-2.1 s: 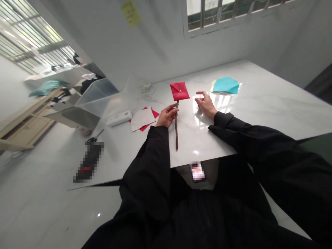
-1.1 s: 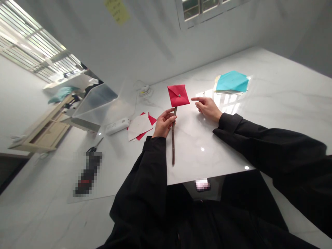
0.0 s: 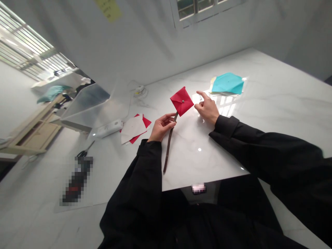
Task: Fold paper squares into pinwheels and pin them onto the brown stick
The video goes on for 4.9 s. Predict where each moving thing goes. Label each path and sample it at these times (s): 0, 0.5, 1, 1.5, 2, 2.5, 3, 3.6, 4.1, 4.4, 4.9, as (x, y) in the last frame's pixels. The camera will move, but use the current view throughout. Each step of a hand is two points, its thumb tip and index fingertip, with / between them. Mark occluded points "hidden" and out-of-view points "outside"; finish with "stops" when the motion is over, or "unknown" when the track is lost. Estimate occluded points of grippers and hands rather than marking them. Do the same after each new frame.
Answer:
red paper pinwheel sheet: (182, 101) (181, 100) (181, 100) (180, 100) (175, 97) (177, 97) (178, 98) (180, 100) (182, 102) (182, 102) (185, 104)
small metal pin: (183, 102) (181, 101) (182, 100) (181, 101) (176, 97) (177, 97) (180, 99) (181, 100) (182, 101) (183, 102) (186, 105)
left hand: (176, 124)/(176, 114) (175, 123)/(175, 113) (175, 123)/(174, 113) (174, 123)/(174, 113) (171, 119)/(170, 110) (173, 121)/(172, 111) (173, 121)/(173, 113) (174, 123)/(173, 114) (174, 124)/(174, 115) (174, 124)/(175, 115) (176, 126)/(177, 116)
right hand: (198, 106)/(195, 94) (196, 111)/(194, 115) (195, 111)/(193, 115) (197, 109)/(195, 98) (188, 122)/(182, 124) (186, 125)/(178, 125) (195, 107)/(192, 108) (200, 106)/(195, 98) (200, 108)/(197, 112) (202, 106)/(195, 101) (200, 106)/(192, 98)

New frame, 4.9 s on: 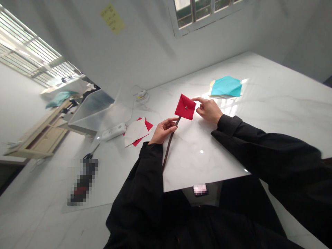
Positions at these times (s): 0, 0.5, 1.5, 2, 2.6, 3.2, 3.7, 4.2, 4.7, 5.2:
right hand: (200, 109)/(192, 101) (198, 112)/(191, 108) (195, 117)/(193, 121) (198, 113)/(194, 112) (199, 115)/(194, 115) (201, 107)/(197, 92) (200, 115)/(199, 116) (200, 115)/(198, 118) (193, 124)/(193, 129) (195, 120)/(194, 124)

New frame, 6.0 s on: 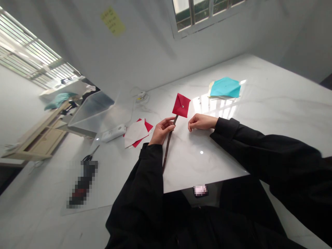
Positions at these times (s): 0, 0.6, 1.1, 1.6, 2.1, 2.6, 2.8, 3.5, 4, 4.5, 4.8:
red paper pinwheel sheet: (181, 105) (169, 99) (163, 112) (161, 116) (161, 117) (162, 118) (162, 118) (182, 117) (186, 112) (183, 115) (182, 116)
brown stick: (168, 143) (185, 135) (189, 142) (192, 142) (194, 142) (194, 142) (194, 141) (197, 155) (187, 144) (189, 146) (189, 146)
small metal pin: (183, 106) (170, 99) (164, 112) (162, 115) (162, 116) (162, 117) (163, 118) (183, 115) (187, 111) (184, 116) (183, 117)
left hand: (176, 127)/(176, 118) (178, 118)/(177, 113) (162, 115)/(166, 115) (159, 115)/(160, 116) (158, 115)/(162, 116) (160, 114)/(162, 116) (160, 114)/(162, 116) (175, 114)/(177, 115) (168, 116)/(167, 116) (181, 120)/(179, 114) (183, 121)/(180, 116)
right hand: (191, 129)/(190, 133) (179, 133)/(183, 139) (183, 144)/(187, 148) (185, 143)/(189, 147) (186, 143)/(189, 147) (186, 143)/(190, 147) (186, 142)/(189, 146) (184, 116)/(185, 116) (187, 112)/(188, 111) (184, 117)/(184, 113) (183, 118)/(186, 115)

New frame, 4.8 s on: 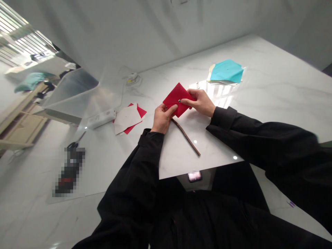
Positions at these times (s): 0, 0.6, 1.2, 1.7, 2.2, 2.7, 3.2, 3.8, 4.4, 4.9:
red paper pinwheel sheet: (178, 100) (178, 100) (177, 101) (176, 101) (177, 103) (176, 104) (173, 103) (170, 101) (173, 101) (171, 97)
small metal pin: (179, 101) (179, 102) (178, 103) (178, 103) (178, 104) (180, 104) (196, 95) hidden hidden hidden
left hand: (179, 105)/(176, 100) (178, 105)/(175, 99) (178, 104)/(175, 100) (177, 103)/(176, 100) (179, 104)/(176, 100) (180, 105)/(177, 103) (174, 103)/(171, 102) (166, 101)/(167, 101) (170, 101)/(170, 100) (167, 101)/(165, 98)
right hand: (179, 101)/(182, 99) (179, 102)/(183, 101) (179, 103)/(180, 85) (179, 104)/(176, 101) (180, 103)/(177, 102) (181, 105)/(180, 106) (197, 93)/(196, 94) (197, 90)/(195, 92) (175, 105)/(173, 99) (177, 97)/(177, 99)

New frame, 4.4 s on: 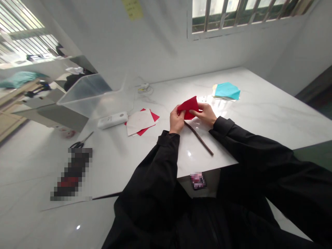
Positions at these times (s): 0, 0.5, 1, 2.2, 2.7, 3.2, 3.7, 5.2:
red paper pinwheel sheet: (189, 108) (187, 104) (188, 105) (186, 103) (187, 105) (222, 77) (225, 90) (226, 87)
left hand: (187, 108)/(186, 107) (182, 108)/(181, 105) (179, 110)/(179, 105) (178, 109)/(176, 101) (179, 110)/(177, 103) (177, 109)/(176, 104) (181, 114)/(182, 112) (141, 122)/(137, 120)
right hand: (190, 111)/(188, 107) (194, 104)/(191, 107) (196, 101)/(195, 112) (196, 106)/(199, 97) (198, 101)/(195, 96) (232, 77)/(230, 71) (216, 102)/(218, 96) (194, 111)/(193, 113)

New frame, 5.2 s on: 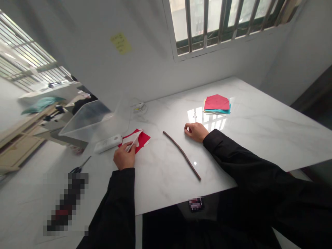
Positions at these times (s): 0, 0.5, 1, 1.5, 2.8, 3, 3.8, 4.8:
white paper sheet: (132, 140) (160, 117) (177, 128) (179, 130) (182, 133) (181, 134) (176, 133) (170, 132)
left hand: (134, 145)/(132, 143) (154, 121)/(152, 121) (173, 129)/(169, 129) (179, 133)/(176, 127) (182, 133)/(178, 130) (182, 133)/(178, 131) (172, 131)/(174, 131) (168, 131)/(168, 131)
right hand: (186, 130)/(186, 131) (184, 128)/(186, 131) (186, 122)/(187, 132) (184, 130)/(185, 133) (185, 132)/(185, 133) (184, 132)/(185, 134) (180, 130)/(180, 133) (172, 131)/(174, 135)

